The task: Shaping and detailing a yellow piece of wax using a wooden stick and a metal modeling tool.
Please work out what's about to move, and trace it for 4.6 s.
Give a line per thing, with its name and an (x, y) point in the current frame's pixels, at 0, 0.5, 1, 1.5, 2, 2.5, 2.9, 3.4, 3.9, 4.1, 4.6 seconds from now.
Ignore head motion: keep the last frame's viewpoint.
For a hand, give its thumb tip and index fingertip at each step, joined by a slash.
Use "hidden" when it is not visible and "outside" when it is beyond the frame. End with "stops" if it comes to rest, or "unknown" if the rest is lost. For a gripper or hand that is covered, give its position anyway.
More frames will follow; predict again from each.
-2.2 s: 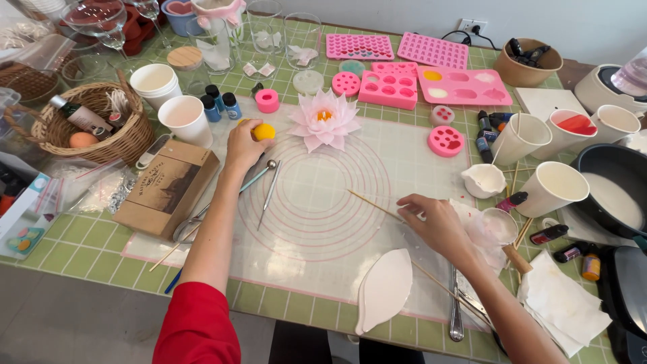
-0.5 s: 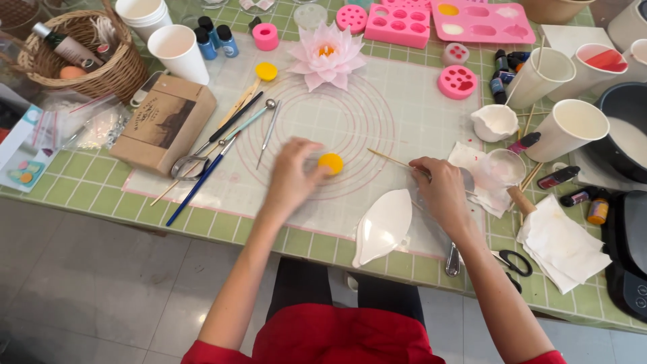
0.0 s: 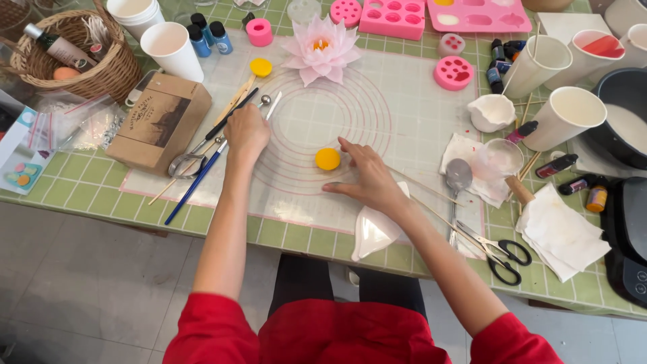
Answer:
yellow wax piece: (328, 159) (361, 142) (399, 130) (394, 132) (391, 133) (391, 133) (392, 133) (393, 134) (390, 137) (390, 138) (381, 145)
metal needle modeling tool: (269, 111) (302, 81) (341, 74) (388, 81) (381, 93) (383, 94) (385, 94) (389, 96) stops
left hand: (266, 126)/(256, 120) (317, 82)/(313, 82) (331, 64)/(339, 65) (397, 93)/(397, 89) (387, 98)/(391, 98) (390, 100)/(392, 100) (391, 100)/(393, 99) (394, 102)/(396, 101) (396, 100)/(394, 107) (396, 100)/(393, 108) (390, 102)/(389, 109)
right hand: (327, 192)/(340, 138) (351, 158)/(365, 129) (377, 145)/(401, 113) (378, 149)/(393, 115) (376, 150)/(390, 114) (376, 150)/(389, 115) (375, 150)/(386, 117) (376, 151)/(387, 118) (374, 153)/(386, 119) (373, 154)/(387, 119) (366, 161)/(373, 132)

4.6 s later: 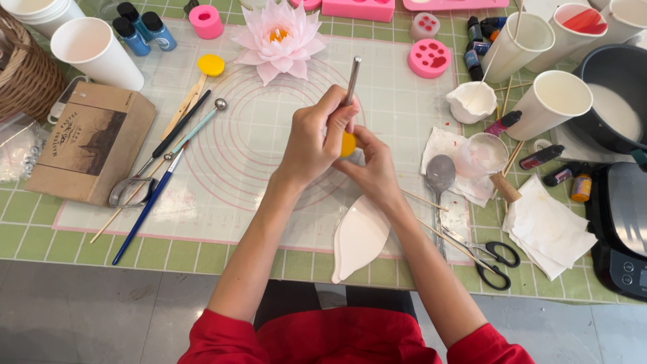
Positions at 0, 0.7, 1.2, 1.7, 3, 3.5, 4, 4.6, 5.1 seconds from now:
yellow wax piece: (348, 145) (321, 161) (323, 160) (324, 160) (323, 159) (323, 159) (323, 160) (324, 161) (314, 159)
metal needle modeling tool: (350, 96) (323, 124) (322, 126) (323, 127) (322, 128) (322, 129) (323, 130) (324, 129) (282, 70)
left hand: (351, 102)/(350, 109) (324, 132)/(321, 134) (323, 132)/(319, 137) (323, 132)/(318, 139) (321, 133)/(317, 140) (320, 136)/(319, 141) (321, 137)/(319, 142) (324, 135)/(321, 141) (286, 84)/(288, 102)
right hand: (333, 163)/(338, 130) (320, 185)/(319, 151) (317, 182)/(320, 148) (319, 181)/(320, 148) (316, 181)/(320, 151) (320, 180)/(319, 151) (322, 181)/(321, 150) (321, 178)/(317, 152) (306, 179)/(305, 150)

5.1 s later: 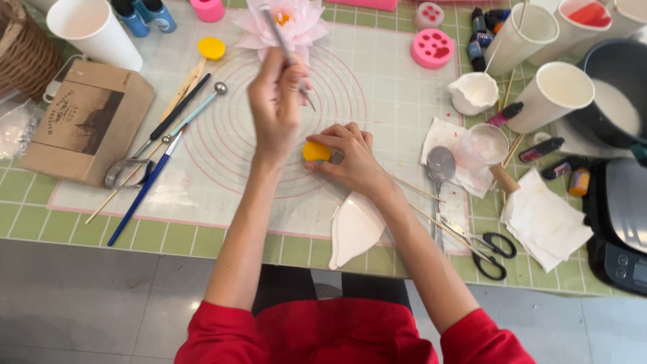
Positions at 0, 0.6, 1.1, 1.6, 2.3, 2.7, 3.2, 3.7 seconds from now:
yellow wax piece: (316, 152) (318, 154) (334, 136) (409, 126) (461, 116) (480, 100) (442, 101) (448, 102)
metal needle modeling tool: (288, 59) (214, 60) (215, 101) (219, 122) stops
thin wooden stick: (395, 179) (395, 179) (395, 179) (395, 179) (412, 189) (405, 163) (384, 91) (360, 68)
left hand: (291, 73)/(293, 91) (207, 50)/(223, 63) (224, 109)/(211, 111) (334, 120)/(339, 110) (374, 178)/(378, 176) (320, 71)/(319, 74) (377, 100)/(382, 102) (355, 82)/(359, 91)
right hand: (308, 171)/(308, 142) (312, 175)/(314, 143) (327, 156)/(336, 118) (390, 151)/(416, 103) (493, 120)/(456, 106) (520, 101)/(469, 100) (472, 103)/(435, 88) (472, 107)/(438, 88)

